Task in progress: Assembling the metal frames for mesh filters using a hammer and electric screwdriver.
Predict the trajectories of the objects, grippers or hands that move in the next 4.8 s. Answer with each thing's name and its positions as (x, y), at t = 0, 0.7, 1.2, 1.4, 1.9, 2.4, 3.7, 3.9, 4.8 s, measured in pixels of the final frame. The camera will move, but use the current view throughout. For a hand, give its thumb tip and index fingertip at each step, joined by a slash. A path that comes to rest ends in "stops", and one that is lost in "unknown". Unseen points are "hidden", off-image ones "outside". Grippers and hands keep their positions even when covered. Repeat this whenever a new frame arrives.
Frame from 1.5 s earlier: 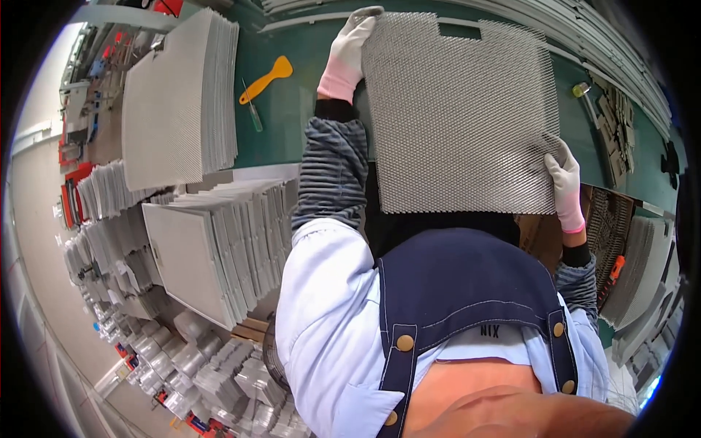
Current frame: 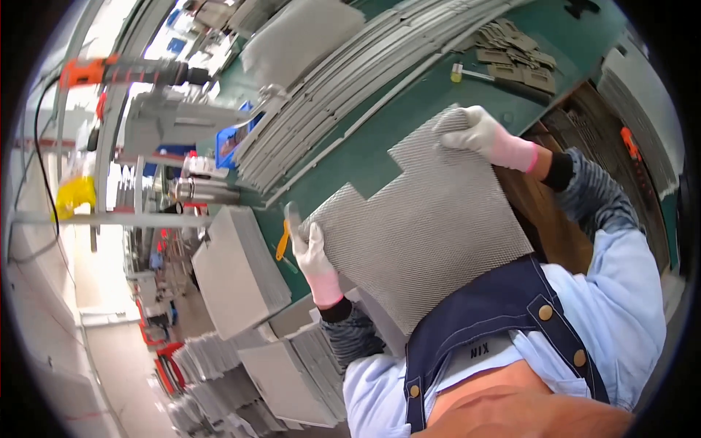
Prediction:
notched fine metal mesh sheet: (422, 224) (428, 200) (420, 194) (421, 197) (426, 213) (430, 220) (420, 205) (424, 206) (430, 215)
gray plastic latch plate: hidden hidden (477, 10) (376, 89) (371, 135) (378, 147) (379, 164) (385, 166) (388, 162)
left hand: (313, 222)/(298, 205) (393, 170)/(388, 168) (387, 162)/(381, 155) (393, 167)/(372, 139) (402, 177)/(392, 147) (405, 178)/(403, 150) (360, 182)/(360, 173) (366, 180)/(367, 171) (380, 194)/(354, 169)
right hand: (443, 139)/(436, 135) (493, 49)/(498, 42) (474, 14)/(469, 9) (391, 95)/(383, 84) (376, 138)/(370, 134) (381, 142)/(372, 140) (383, 160)/(369, 163) (396, 168)/(378, 164) (403, 175)/(378, 148)

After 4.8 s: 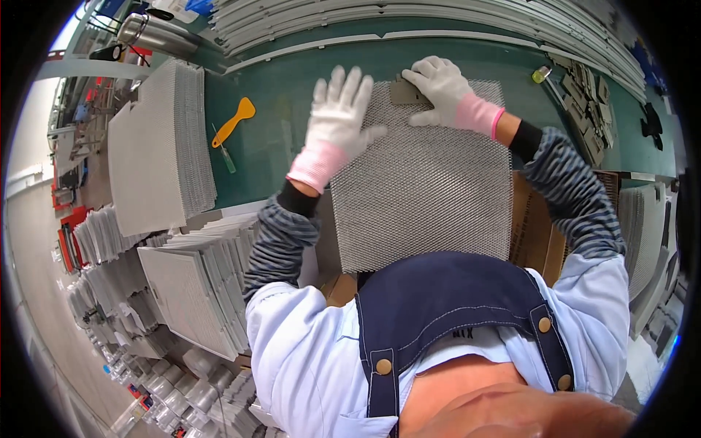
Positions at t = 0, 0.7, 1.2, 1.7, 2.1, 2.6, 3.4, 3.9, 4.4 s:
notched fine metal mesh sheet: (422, 175) (425, 170) (416, 168) (466, 196) (437, 198) (440, 200) (462, 222) (438, 267) (455, 252)
gray plastic latch plate: (409, 92) (405, 106) (419, 89) (474, 124) (462, 111) (467, 132) (481, 147) (507, 198) (505, 178)
aluminum frame strip: (422, 34) (422, 34) (447, 8) (444, 55) (348, 68) (410, 74) (448, 85) (471, 115) (470, 103)
left hand: (381, 121)/(369, 76) (286, 114)/(303, 111) (308, 96)/(303, 71) (322, 143)/(325, 92) (295, 127)/(305, 105) (271, 147)/(253, 93) (265, 152)/(257, 116) (298, 216)/(272, 133) (283, 195)/(274, 157)
right hand: (415, 116)/(409, 71) (510, 23)/(510, 22) (626, 74)/(620, 58) (548, 126)/(527, 91) (374, 117)/(352, 95) (472, 133)/(465, 117) (535, 146)/(512, 117) (506, 162)/(518, 123) (546, 175)/(531, 145)

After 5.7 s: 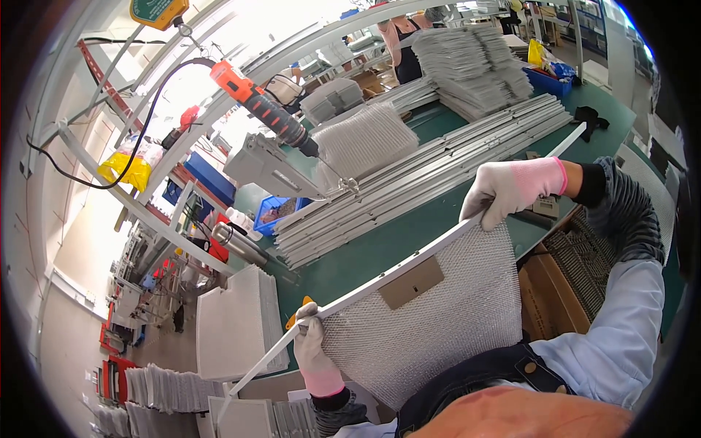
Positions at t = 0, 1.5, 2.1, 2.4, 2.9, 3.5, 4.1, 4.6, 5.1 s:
notched fine metal mesh sheet: (427, 312) (439, 319) (447, 317) (437, 314) (425, 317) (435, 315) (385, 263) (378, 255) (413, 321)
gray plastic latch plate: (412, 283) (442, 269) (446, 261) (441, 255) (406, 264) (407, 266) (363, 187) (295, 298) (350, 364)
aluminum frame strip: (405, 266) (423, 253) (427, 248) (420, 241) (387, 257) (401, 255) (355, 168) (275, 301) (339, 368)
left hand: (311, 316)/(314, 305) (334, 333)/(321, 325) (345, 301)/(342, 304) (348, 303)/(349, 312) (386, 375)/(390, 367) (370, 338)/(379, 337) (348, 374)/(350, 373) (440, 342)/(447, 327) (375, 288)/(367, 277)
right hand: (488, 232)/(467, 224) (434, 267)/(421, 255) (437, 259)/(412, 244) (431, 252)/(408, 237) (390, 263)/(387, 258) (480, 256)/(476, 257) (490, 275)/(487, 275) (440, 170)/(438, 168) (430, 258)/(425, 259)

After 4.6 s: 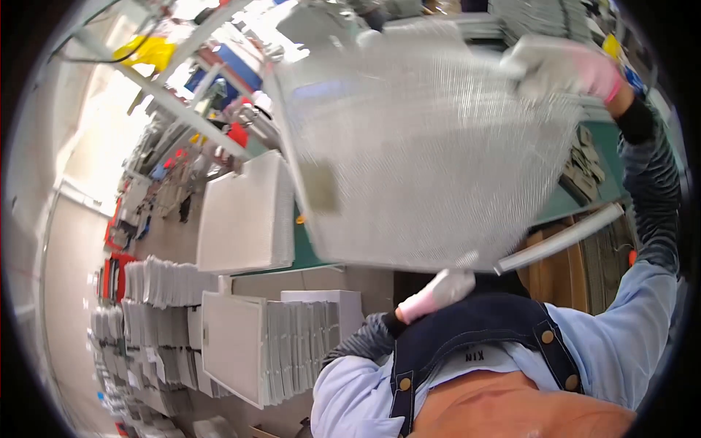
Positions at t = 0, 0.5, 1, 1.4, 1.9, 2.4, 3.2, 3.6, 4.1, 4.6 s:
notched fine metal mesh sheet: (422, 159) (440, 242) (449, 238) (442, 248) (449, 203) (440, 193) (473, 212) (500, 140) (494, 130) (460, 134)
gray plastic latch plate: (319, 186) (364, 273) (375, 265) (377, 265) (377, 190) (517, 120) (527, 190) (517, 192) (503, 195) (482, 200)
aluminum frame strip: (296, 186) (351, 275) (366, 269) (367, 271) (361, 188) (529, 112) (538, 185) (561, 172) (541, 162) (484, 205)
left hand: (456, 273)/(465, 259) (410, 194)/(403, 181) (453, 194)/(432, 193) (451, 207)/(433, 183) (422, 276)/(416, 272) (379, 140)/(379, 130) (404, 184)/(406, 175) (380, 100)/(401, 96) (354, 101)/(375, 94) (355, 121)/(346, 108)
right hand: (518, 91)/(512, 90) (474, 180)/(467, 179) (499, 176)/(489, 173) (503, 187)/(486, 176) (537, 137)/(528, 127) (506, 297)/(500, 282) (514, 279)/(494, 260) (560, 163)/(555, 149) (544, 148)/(539, 138) (538, 149)/(532, 138)

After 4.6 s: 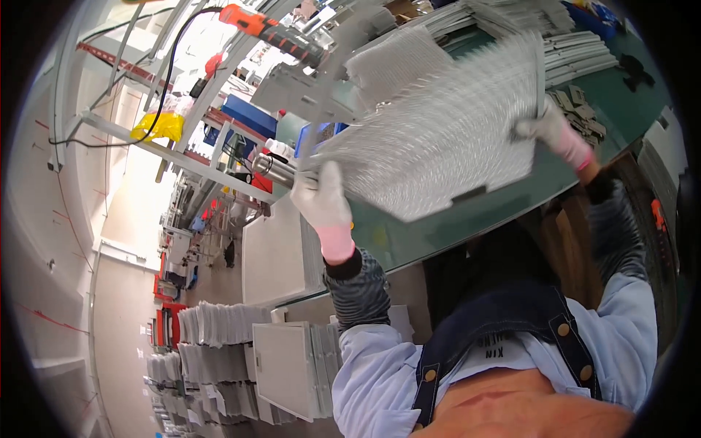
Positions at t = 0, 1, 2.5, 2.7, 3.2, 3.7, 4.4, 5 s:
notched fine metal mesh sheet: (433, 140) (450, 237) (473, 223) (473, 226) (468, 242) (469, 221) (355, 163) (355, 157)
gray plastic latch plate: (469, 195) hidden hidden hidden hidden (485, 295) (324, 172) (320, 165)
aluminum frame strip: (471, 199) (426, 179) (486, 154) (467, 165) (464, 182) (451, 154) (328, 135) (323, 129)
left hand: (337, 155)/(329, 145) (355, 239)/(363, 206) (465, 176)/(462, 177) (448, 186)/(436, 190) (452, 217)/(440, 192) (426, 296)/(427, 300) (437, 134)/(407, 106) (423, 119)/(392, 101)
right hand: (517, 129)/(511, 119) (491, 111)/(463, 108) (522, 151)/(525, 129) (498, 151)/(492, 138) (495, 190)/(492, 164) (530, 123)/(518, 121) (417, 116)/(422, 118) (541, 141)/(537, 133)

